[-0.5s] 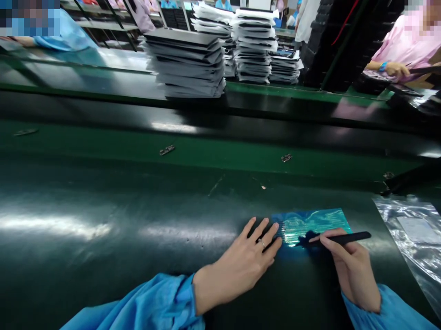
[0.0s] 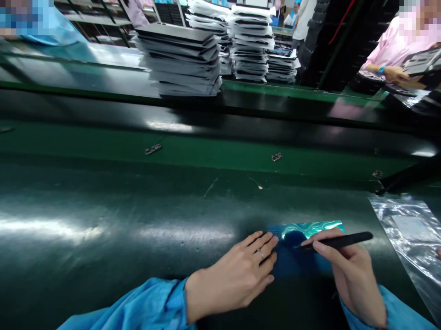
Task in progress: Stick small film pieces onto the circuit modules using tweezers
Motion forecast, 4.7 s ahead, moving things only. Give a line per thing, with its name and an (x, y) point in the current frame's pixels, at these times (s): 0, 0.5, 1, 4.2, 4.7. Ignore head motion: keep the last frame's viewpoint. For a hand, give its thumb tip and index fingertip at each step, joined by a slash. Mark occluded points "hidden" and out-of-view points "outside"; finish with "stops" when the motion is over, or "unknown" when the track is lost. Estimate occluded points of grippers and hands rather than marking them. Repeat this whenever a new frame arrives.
black tweezers: (336, 242) (317, 231) (315, 233) (299, 247) (319, 236)
left hand: (273, 278)/(278, 256) (266, 264)/(281, 247) (264, 260)/(282, 249) (269, 253)/(280, 242) (273, 264)/(281, 246)
right hand: (314, 239)/(312, 238) (303, 229)/(303, 232) (297, 233)/(296, 229) (288, 244)/(284, 240) (299, 232)/(298, 235)

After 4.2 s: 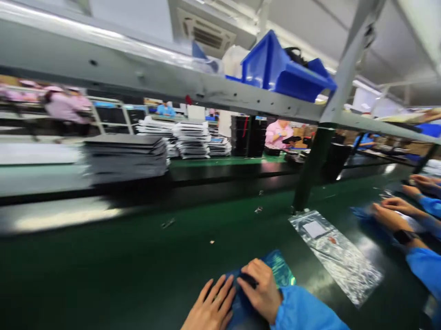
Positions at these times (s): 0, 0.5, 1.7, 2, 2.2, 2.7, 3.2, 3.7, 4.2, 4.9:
black tweezers: (248, 279) (259, 260) (255, 260) (254, 259) (253, 254) (263, 242) (262, 242) (262, 242) (261, 244) (246, 269)
small circuit module with wire: (259, 210) (259, 210) (259, 210) (259, 210) (259, 210) (259, 210) hidden hidden hidden (186, 327)
left hand: (228, 309)/(236, 289) (230, 313)/(236, 291) (229, 315)/(235, 292) (229, 314)/(235, 291) (229, 313)/(235, 293) (227, 226)/(226, 226) (223, 218)/(226, 215) (219, 223)/(215, 223) (201, 215)/(201, 216) outside
right hand: (237, 280)/(237, 281) (245, 265)/(247, 269) (241, 273)/(241, 270) (241, 271)/(241, 269) (241, 263)/(243, 264) (253, 246)/(255, 249) (253, 245)/(255, 249) (252, 245)/(254, 250) (252, 245)/(254, 250) (234, 279)/(237, 280)

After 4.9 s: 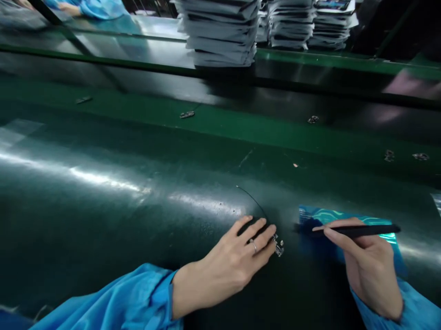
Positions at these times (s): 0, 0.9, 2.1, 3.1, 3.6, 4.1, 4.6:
black tweezers: (353, 231) (322, 240) (350, 232) (385, 232) (370, 230) (360, 228) (362, 225)
small circuit module with wire: (278, 246) (276, 247) (280, 241) (181, 110) stops
small circuit module with wire: (314, 119) (314, 119) (314, 119) (277, 124) (260, 127) hidden hidden
left hand: (257, 252)/(277, 243) (267, 277)/(284, 256) (269, 256)/(282, 247) (277, 126)/(275, 121) (261, 128)/(257, 126) (282, 241)/(306, 250) (295, 259)/(307, 248)
right hand: (328, 227)/(328, 227) (293, 244)/(292, 241) (323, 232)/(322, 229) (355, 230)/(356, 227) (339, 227)/(337, 225) (330, 225)/(329, 221) (328, 221)/(330, 220)

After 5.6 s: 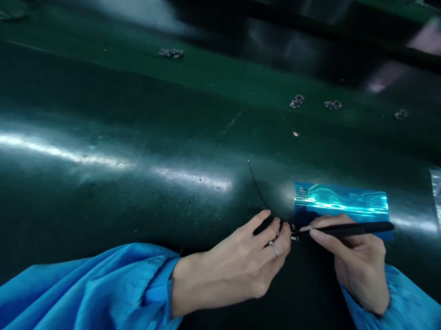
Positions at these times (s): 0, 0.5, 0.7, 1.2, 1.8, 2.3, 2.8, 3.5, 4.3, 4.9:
black tweezers: (348, 228) (347, 228) (347, 228) (347, 228) (361, 223) (369, 215) (366, 214) (362, 212) (364, 209) (353, 250)
small circuit module with wire: (293, 233) (291, 232) (291, 232) (292, 232) (296, 229) (256, 138) (211, 35) stops
small circuit module with wire: (297, 102) (297, 102) (297, 102) (297, 102) (297, 102) (297, 102) (248, 81) (277, 252) (278, 274) (287, 263)
left hand: (277, 256)/(293, 243) (276, 259)/(294, 244) (276, 258)/(293, 243) (276, 259)/(292, 243) (281, 249)/(294, 238) (230, 73)/(243, 78) (250, 89)/(246, 84) (272, 231)/(285, 223) (288, 239)/(303, 226) (271, 293)/(294, 268)
right hand: (313, 230)/(312, 228) (310, 228)/(310, 226) (308, 228)/(309, 226) (308, 228)/(308, 226) (325, 220)/(324, 219) (341, 213)/(334, 209) unknown

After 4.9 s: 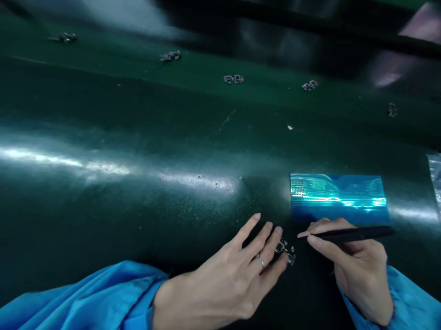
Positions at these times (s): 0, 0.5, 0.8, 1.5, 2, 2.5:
black tweezers: (348, 235) (341, 240) stops
right hand: (311, 237)/(309, 234) (306, 244)/(305, 240) stops

